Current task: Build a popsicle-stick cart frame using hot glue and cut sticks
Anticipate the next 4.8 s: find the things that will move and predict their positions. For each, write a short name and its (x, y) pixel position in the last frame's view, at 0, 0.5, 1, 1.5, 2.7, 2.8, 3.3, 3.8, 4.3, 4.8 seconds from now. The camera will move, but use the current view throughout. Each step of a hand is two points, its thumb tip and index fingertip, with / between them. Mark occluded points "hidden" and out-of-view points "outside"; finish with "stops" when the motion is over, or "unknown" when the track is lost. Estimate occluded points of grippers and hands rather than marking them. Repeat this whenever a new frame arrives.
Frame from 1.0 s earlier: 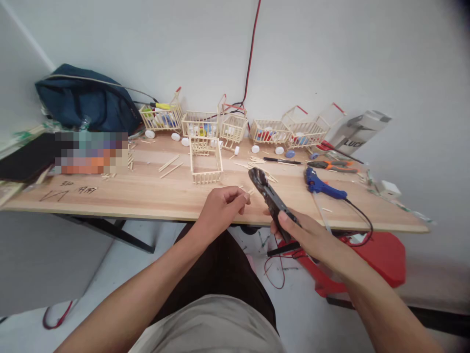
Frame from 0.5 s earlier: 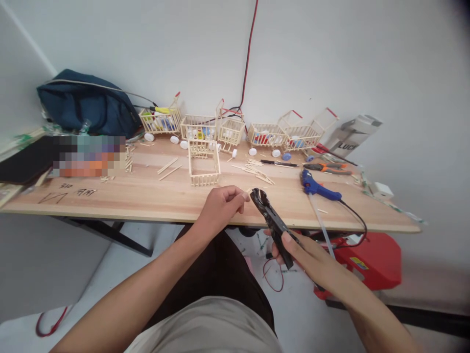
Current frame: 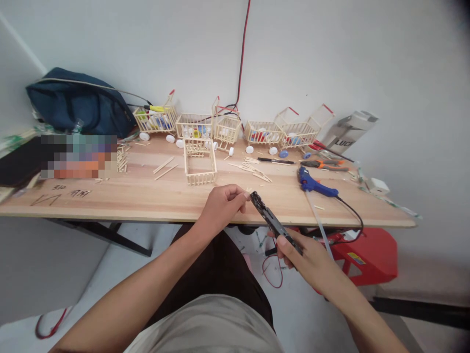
black cutting pliers: (274, 223) (282, 214) (273, 187) (263, 177) (264, 224) (263, 223) (264, 218) stops
thin wooden stick: (248, 196) (250, 200) (255, 209) (232, 198) (248, 208) (249, 208) (248, 205) (249, 204) (250, 203) hidden
left hand: (251, 194)/(248, 205) (253, 201)/(248, 207) (257, 211)/(255, 217) (232, 200)/(230, 205) (250, 208)/(248, 215) (250, 210)/(249, 217) (249, 206)/(249, 214) (247, 205)/(249, 212) (246, 204)/(249, 210) (246, 206)/(252, 212)
right hand: (276, 238)/(275, 248) (281, 226)/(269, 232) (257, 207)/(260, 212) (264, 192)/(266, 196) (269, 240)/(258, 231) (268, 240)/(258, 231) (265, 239)/(260, 228) (265, 237)/(261, 230) (264, 237)/(261, 230) (267, 237)/(262, 237)

